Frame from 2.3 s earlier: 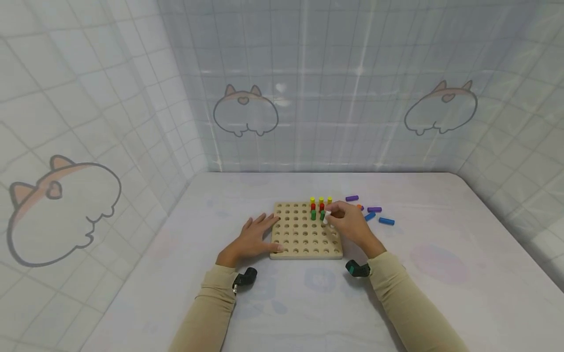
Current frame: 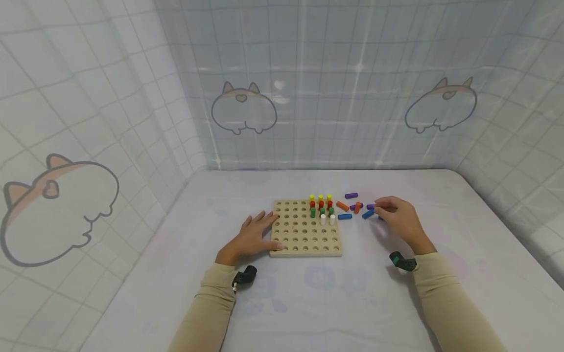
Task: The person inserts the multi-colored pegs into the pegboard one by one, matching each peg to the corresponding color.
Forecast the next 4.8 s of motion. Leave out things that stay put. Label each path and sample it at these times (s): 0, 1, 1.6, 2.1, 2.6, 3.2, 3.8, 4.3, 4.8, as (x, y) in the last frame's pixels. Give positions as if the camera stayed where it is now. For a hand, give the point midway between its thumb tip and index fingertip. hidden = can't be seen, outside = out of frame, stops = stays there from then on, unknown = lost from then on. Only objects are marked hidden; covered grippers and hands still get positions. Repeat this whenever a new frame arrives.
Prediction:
blue peg: (385, 219) (385, 219) (382, 217) (368, 209) (357, 214) (345, 219) (338, 222) (335, 224) (334, 225)
right hand: (370, 207) (379, 216) (378, 216) (363, 212) (350, 211) (339, 216) (332, 219) (329, 222) (328, 222)

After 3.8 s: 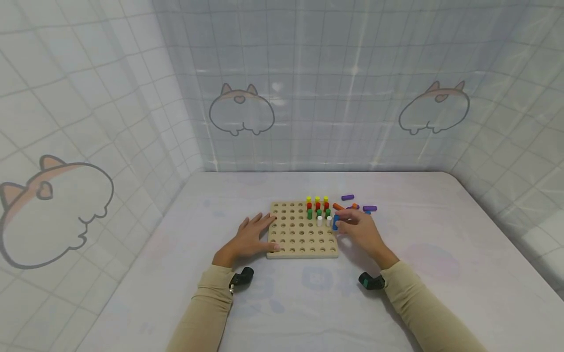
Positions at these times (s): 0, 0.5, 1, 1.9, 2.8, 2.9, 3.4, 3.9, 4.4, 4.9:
right hand: (329, 221) (326, 224) (325, 224) (324, 225) (350, 215) (354, 213) (364, 213) (357, 216) (355, 217) (352, 209)

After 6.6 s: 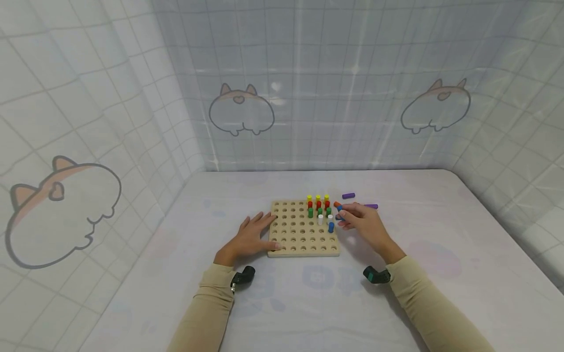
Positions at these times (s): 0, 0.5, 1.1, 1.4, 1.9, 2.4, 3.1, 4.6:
blue peg: (340, 211) (335, 213) (329, 214) (325, 217) (321, 224) stops
right hand: (333, 211) (327, 213) (320, 213) (317, 218) (314, 224) (312, 227) (314, 227) (335, 213)

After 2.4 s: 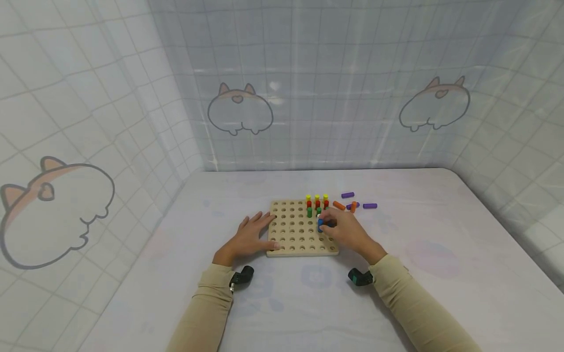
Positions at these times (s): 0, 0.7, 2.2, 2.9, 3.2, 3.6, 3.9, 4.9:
blue peg: (340, 216) (340, 216) (340, 216) (340, 211) (337, 208) (327, 210) (322, 214) (313, 222)
right hand: (312, 226) (314, 226) (335, 212) (334, 214) (330, 208) (320, 208) (314, 211) (305, 221)

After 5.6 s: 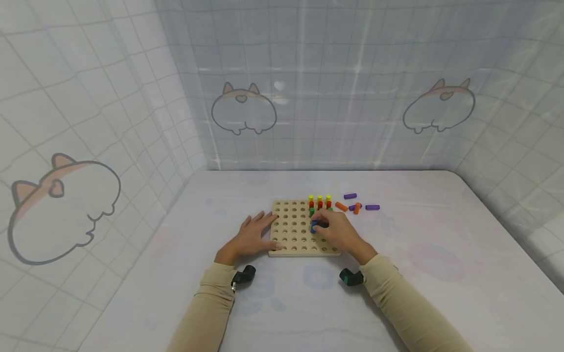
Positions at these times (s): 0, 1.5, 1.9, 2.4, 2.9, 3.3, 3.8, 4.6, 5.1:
orange peg: (357, 208) (357, 208) (357, 208) (358, 208) (354, 210) (346, 218) (344, 224) (337, 232) (336, 233)
right hand: (305, 227) (353, 205) (350, 208) (350, 208) (345, 211) (339, 217) (337, 224) (330, 233) (329, 235)

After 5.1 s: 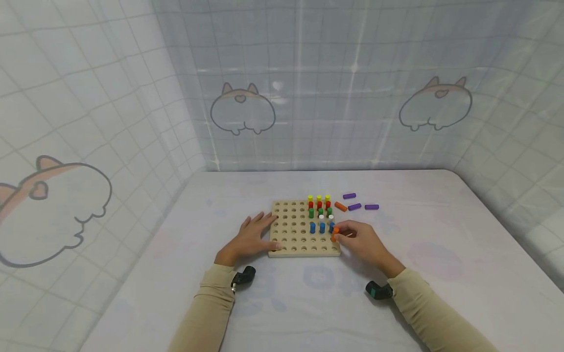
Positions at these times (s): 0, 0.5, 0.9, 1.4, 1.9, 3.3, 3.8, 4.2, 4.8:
orange peg: (341, 206) (341, 206) (341, 206) (341, 206) (341, 205) (342, 204) (347, 209) (345, 216) (338, 220)
right hand: (327, 235) (328, 235) (333, 231) (340, 210) (336, 200) (335, 204) (342, 207) (339, 210) (330, 218)

